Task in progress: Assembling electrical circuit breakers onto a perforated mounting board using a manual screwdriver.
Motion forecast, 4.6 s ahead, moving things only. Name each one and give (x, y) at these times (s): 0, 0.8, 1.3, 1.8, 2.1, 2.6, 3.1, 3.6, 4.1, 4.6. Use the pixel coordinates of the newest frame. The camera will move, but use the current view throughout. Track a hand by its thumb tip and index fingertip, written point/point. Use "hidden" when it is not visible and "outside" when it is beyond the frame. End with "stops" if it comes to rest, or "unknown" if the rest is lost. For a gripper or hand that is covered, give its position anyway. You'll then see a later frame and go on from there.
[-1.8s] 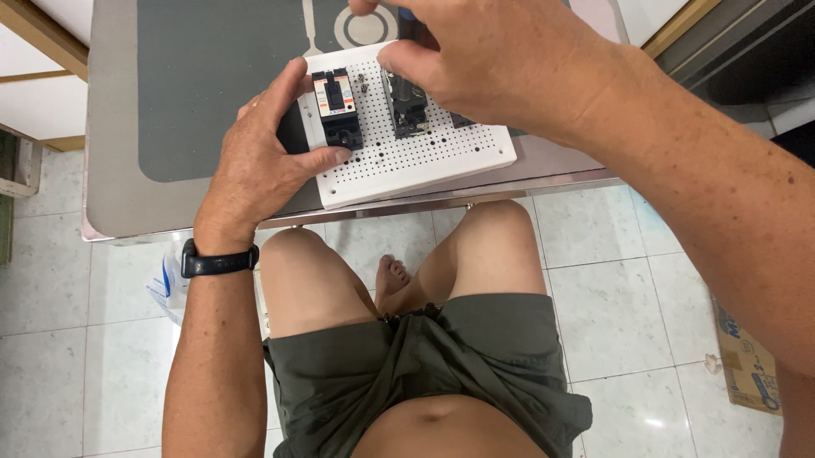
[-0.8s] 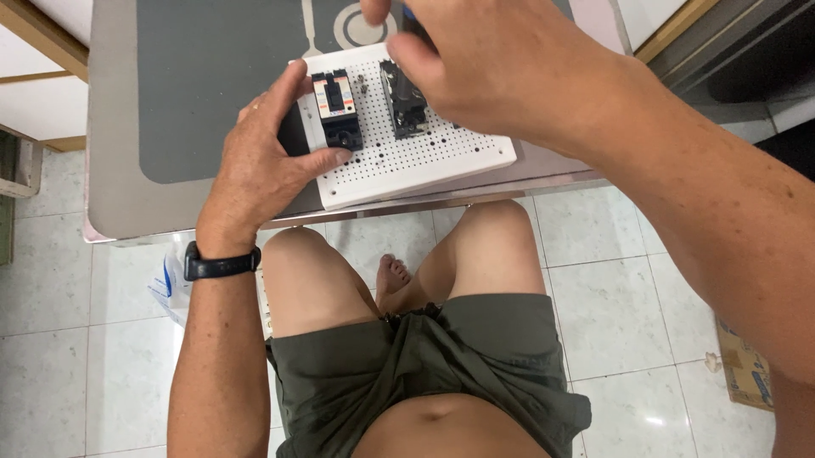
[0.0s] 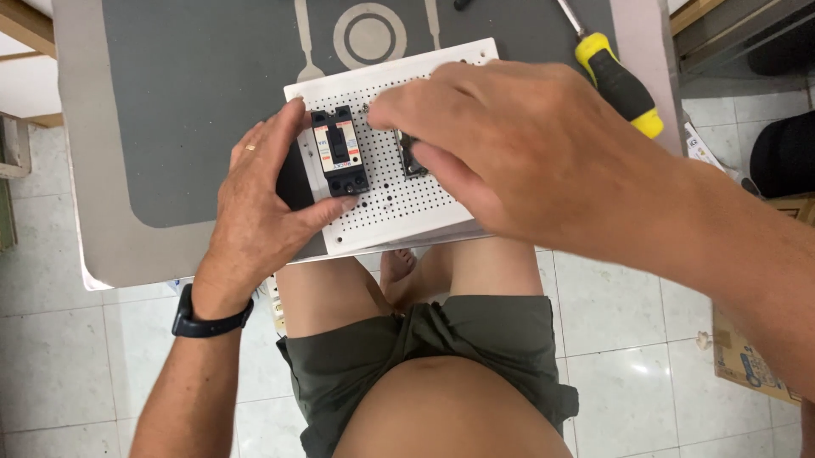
right hand: (430, 129)/(388, 121) (424, 136)/(381, 124) (427, 138)/(373, 123) (439, 134)/(372, 116) (448, 137)/(380, 110) (430, 136)/(375, 123) (408, 141)/(367, 131) (382, 135)/(374, 128) (419, 128)/(366, 114) (408, 135)/(364, 144)

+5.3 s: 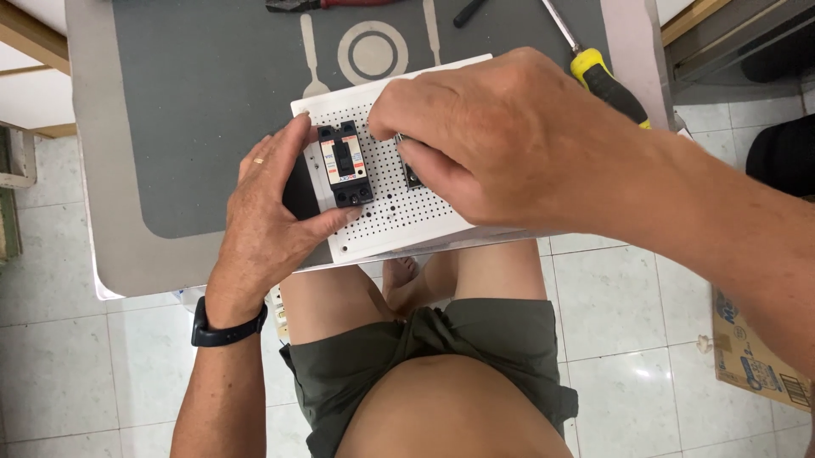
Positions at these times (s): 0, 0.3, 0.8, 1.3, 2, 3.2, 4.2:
right hand: (419, 125)/(402, 135) (423, 146)/(378, 100) (428, 132)/(380, 118) (383, 146)/(406, 122) (399, 157)/(356, 99) (400, 110)/(392, 83) (385, 160)/(372, 107)

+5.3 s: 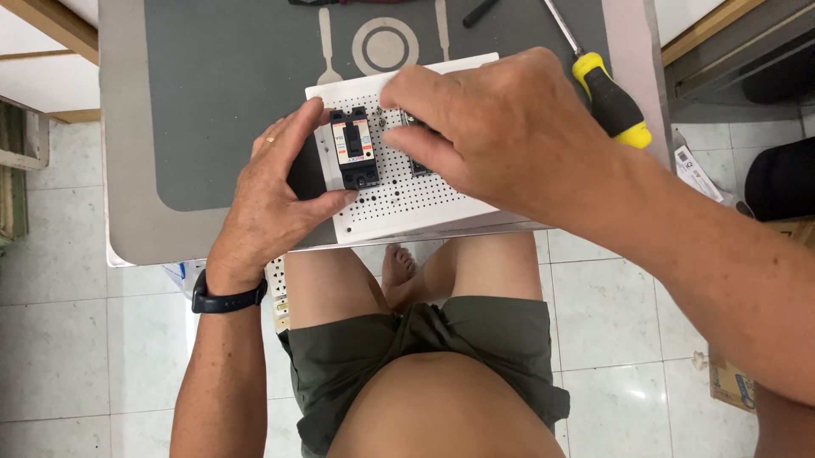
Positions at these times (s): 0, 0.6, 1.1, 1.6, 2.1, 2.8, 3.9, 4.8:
right hand: (394, 124)/(412, 107) (402, 126)/(409, 109) (385, 150)/(381, 107) (413, 121)/(354, 115) (428, 131)/(350, 100) (405, 137)/(379, 84) (382, 173)/(372, 86) (398, 125)/(398, 105)

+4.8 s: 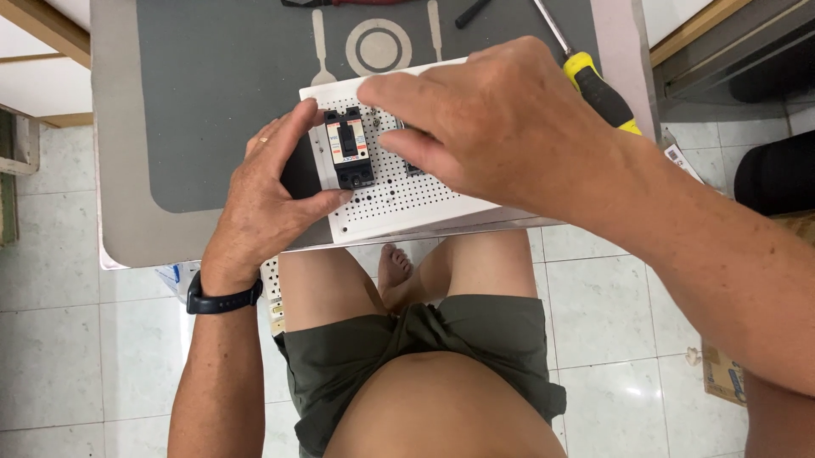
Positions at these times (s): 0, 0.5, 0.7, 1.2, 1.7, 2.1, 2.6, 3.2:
blue and black screwdriver: hidden hidden hidden hidden (412, 131) (395, 135) hidden hidden
left hand: (342, 199)/(312, 100) (343, 198)/(314, 102) (341, 199)/(313, 100) (343, 199)/(311, 101) (347, 201)/(311, 100) (345, 201)/(311, 101) (348, 196)/(328, 107) (350, 193)/(312, 99)
right hand: (389, 124)/(388, 105) (418, 125)/(360, 108) (413, 131)/(360, 70) (407, 132)/(366, 95) (369, 124)/(355, 93) (365, 125)/(347, 108) (349, 136)/(291, 116) (330, 137)/(313, 117)

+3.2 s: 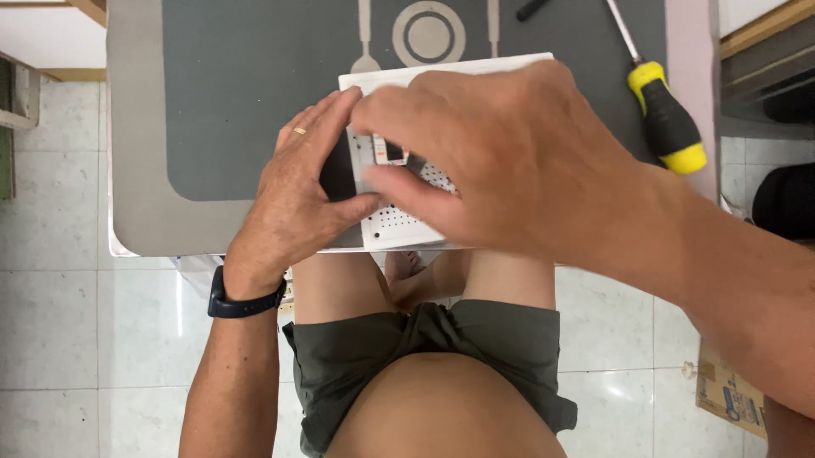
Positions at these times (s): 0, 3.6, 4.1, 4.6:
white perforated mounting board with circuit breakers: (456, 150) (462, 181) stops
left hand: (384, 198)/(356, 92) (379, 206)/(375, 108) (385, 204)/(378, 108) (384, 205)/(370, 104)

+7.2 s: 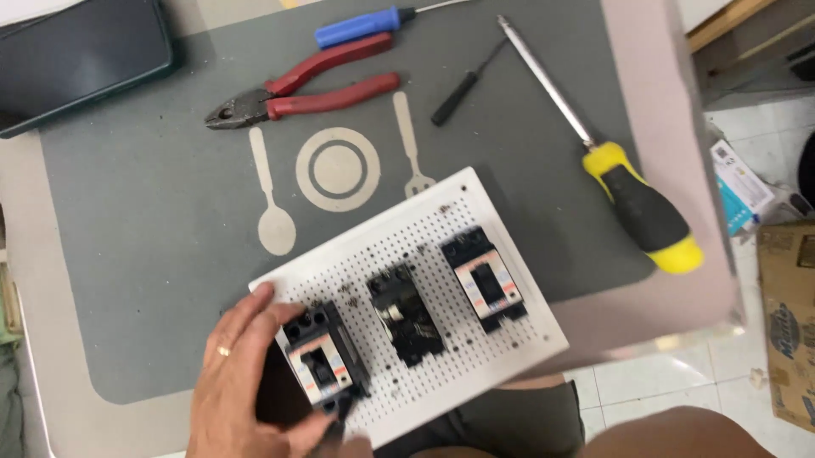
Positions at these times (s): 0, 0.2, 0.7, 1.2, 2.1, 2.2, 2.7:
white perforated mounting board with circuit breakers: (407, 312) (393, 318) (394, 327) (391, 355) (384, 327) stops
blue and black screwdriver: (332, 435) outside outside outside hidden hidden hidden
left hand: (338, 412)/(296, 309) (283, 394)/(279, 320) (336, 416)/(282, 327) (323, 432)/(262, 440) (332, 387)/(271, 301) (336, 384)/(270, 298) (329, 379)/(252, 296)
right hand: (310, 417)/(276, 301) (246, 421)/(276, 447) outside outside (237, 397)/(256, 395) (219, 372)/(264, 357) (264, 397)/(235, 388)

